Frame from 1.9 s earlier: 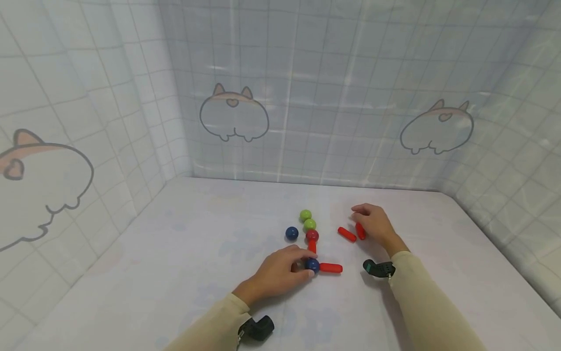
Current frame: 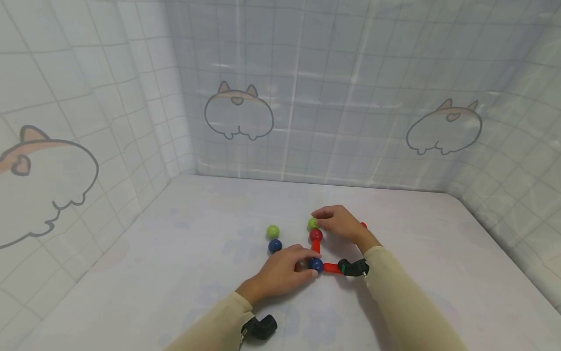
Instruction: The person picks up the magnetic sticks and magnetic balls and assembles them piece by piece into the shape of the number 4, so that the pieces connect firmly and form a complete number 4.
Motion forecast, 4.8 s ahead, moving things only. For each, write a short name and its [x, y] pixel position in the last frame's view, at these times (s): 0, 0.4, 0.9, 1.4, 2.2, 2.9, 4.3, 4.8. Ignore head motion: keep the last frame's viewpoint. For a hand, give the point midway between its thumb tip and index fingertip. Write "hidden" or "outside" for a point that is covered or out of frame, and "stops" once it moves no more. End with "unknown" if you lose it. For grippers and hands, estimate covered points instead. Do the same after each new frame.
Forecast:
green magnetic ball: [313, 224] [314, 224] [322, 217] [334, 218] [347, 228] [358, 254] [351, 263] [350, 261]
right hand: [307, 220] [306, 220] [316, 214] [328, 213] [341, 224] [350, 250] [340, 264] [341, 261]

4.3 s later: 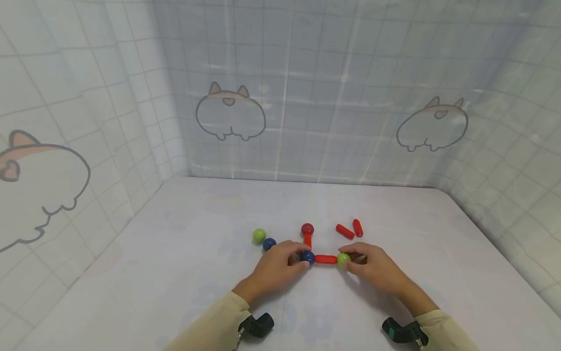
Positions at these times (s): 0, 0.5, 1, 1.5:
right hand: [333, 260] [334, 258] [340, 252] [347, 244]

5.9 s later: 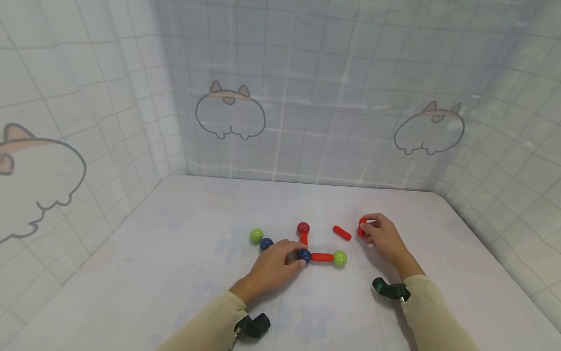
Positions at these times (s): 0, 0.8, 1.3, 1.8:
red magnetic stick: [362, 227] [350, 234] [343, 240] [340, 240]
right hand: [357, 222] [344, 230] [335, 233] [333, 235]

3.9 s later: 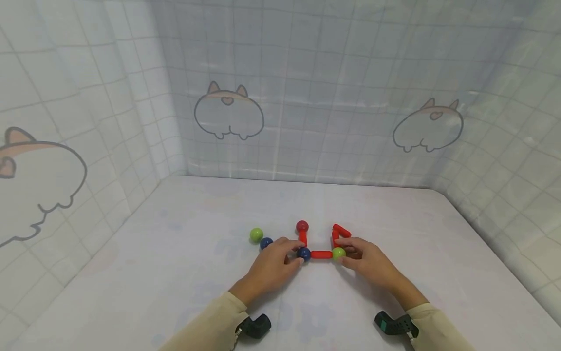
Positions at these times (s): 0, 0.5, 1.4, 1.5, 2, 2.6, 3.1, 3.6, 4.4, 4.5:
blue magnetic ball: [266, 242] [266, 242] [263, 249] [263, 249] [269, 245] [298, 224] [307, 215] [323, 217] [328, 221] [329, 221]
left hand: [297, 255] [271, 239] [261, 252] [262, 252] [268, 247] [295, 223] [303, 213] [318, 216] [324, 221] [325, 222]

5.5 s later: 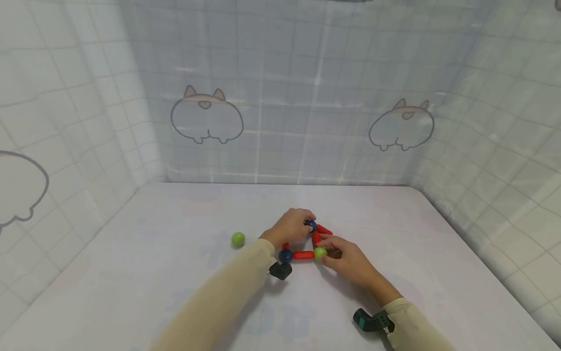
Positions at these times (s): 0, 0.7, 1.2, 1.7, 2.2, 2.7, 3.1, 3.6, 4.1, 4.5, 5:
left hand: [306, 226] [308, 226] [308, 226] [308, 224] [307, 222] [293, 217] [269, 216] [255, 220] [263, 233] [270, 244] [275, 250]
right hand: [310, 256] [311, 255] [311, 255] [311, 255] [311, 255] [310, 255] [308, 254] [307, 253] [312, 250] [329, 237] [328, 234]

